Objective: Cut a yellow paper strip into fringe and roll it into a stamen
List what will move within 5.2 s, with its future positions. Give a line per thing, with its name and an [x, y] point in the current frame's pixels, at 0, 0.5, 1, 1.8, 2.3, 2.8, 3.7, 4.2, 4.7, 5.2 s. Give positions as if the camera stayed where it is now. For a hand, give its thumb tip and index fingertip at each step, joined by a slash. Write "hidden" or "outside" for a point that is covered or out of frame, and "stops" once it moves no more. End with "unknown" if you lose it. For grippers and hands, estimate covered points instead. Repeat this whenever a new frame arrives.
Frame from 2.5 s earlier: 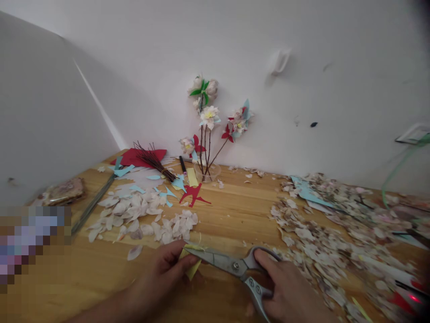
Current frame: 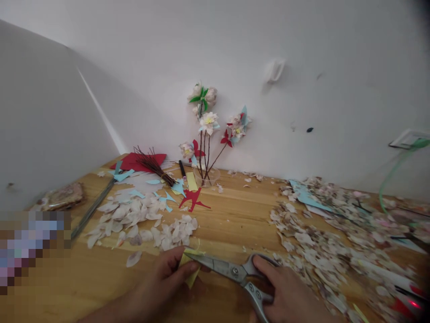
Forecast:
right hand: [255, 314]/[253, 286] [256, 306]/[250, 276] [254, 314]/[249, 283] [249, 306]/[253, 286] [251, 304]/[254, 286] outside/[250, 286] [251, 309]/[254, 288] [250, 320]/[249, 281] [250, 309]/[252, 285] [247, 316]/[253, 286]

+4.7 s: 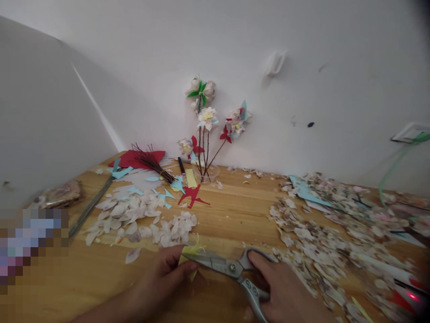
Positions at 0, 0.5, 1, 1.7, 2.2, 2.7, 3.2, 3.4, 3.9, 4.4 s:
left hand: [201, 261]/[204, 272] [202, 262]/[208, 270] [200, 260]/[208, 265] [200, 263]/[208, 267] [201, 263]/[210, 268] [201, 263]/[209, 268] [202, 262]/[207, 269] [203, 266]/[210, 270] stops
right hand: [249, 303]/[251, 280] [246, 310]/[253, 281] [251, 305]/[250, 272] [251, 317]/[248, 277] [251, 299]/[251, 279] [256, 304]/[254, 280] [259, 307]/[247, 266] [260, 311]/[245, 267] [255, 311]/[253, 283] [259, 308]/[252, 275]

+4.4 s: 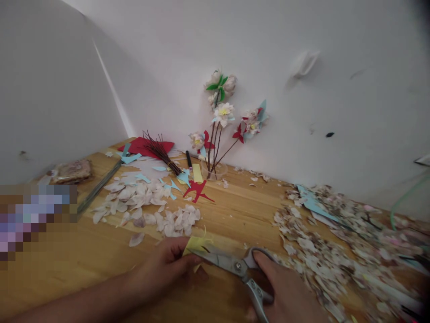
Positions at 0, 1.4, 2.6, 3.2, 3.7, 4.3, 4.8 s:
left hand: [207, 257]/[213, 262] [206, 260]/[212, 267] [205, 257]/[212, 269] [206, 258]/[210, 267] [206, 253]/[212, 261] [208, 260]/[213, 272] [206, 257]/[208, 269]
right hand: [255, 309]/[252, 276] [252, 309]/[255, 288] [253, 304]/[249, 282] [249, 314]/[254, 285] [252, 304]/[246, 261] [249, 316]/[249, 284] [250, 312]/[254, 284]

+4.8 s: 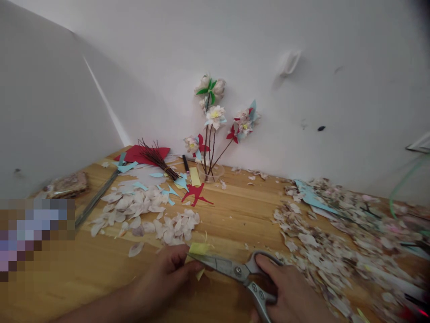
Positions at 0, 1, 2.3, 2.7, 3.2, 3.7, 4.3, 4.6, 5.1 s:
silver scissors: [240, 272] [238, 269] [242, 272] [242, 267] [239, 262] [238, 264] [238, 265] stops
left hand: [206, 262]/[208, 274] [203, 260]/[212, 270] [205, 264]/[209, 273] [208, 263]/[213, 269] [204, 259]/[211, 259] [206, 263]/[215, 262] [206, 264]/[212, 267] stops
right hand: [255, 315]/[257, 286] [254, 308]/[250, 277] [261, 302]/[261, 286] [255, 304]/[257, 278] [252, 302]/[246, 262] [251, 304]/[247, 271] [247, 312]/[245, 269] [246, 312]/[245, 274] [246, 312]/[251, 283]

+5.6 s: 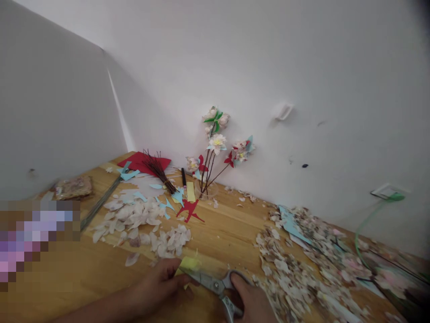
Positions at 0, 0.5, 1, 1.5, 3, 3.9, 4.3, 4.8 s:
left hand: [195, 279]/[200, 283] [193, 271]/[197, 274] [195, 273]/[197, 278] [194, 279]/[198, 282] [193, 278]/[195, 282] [188, 279]/[197, 279] stops
right hand: outside/[227, 294] [222, 315]/[223, 277] [222, 317]/[227, 293] [228, 321]/[232, 303] outside/[230, 300] [227, 320]/[229, 295] outside/[227, 292] [224, 321]/[228, 295]

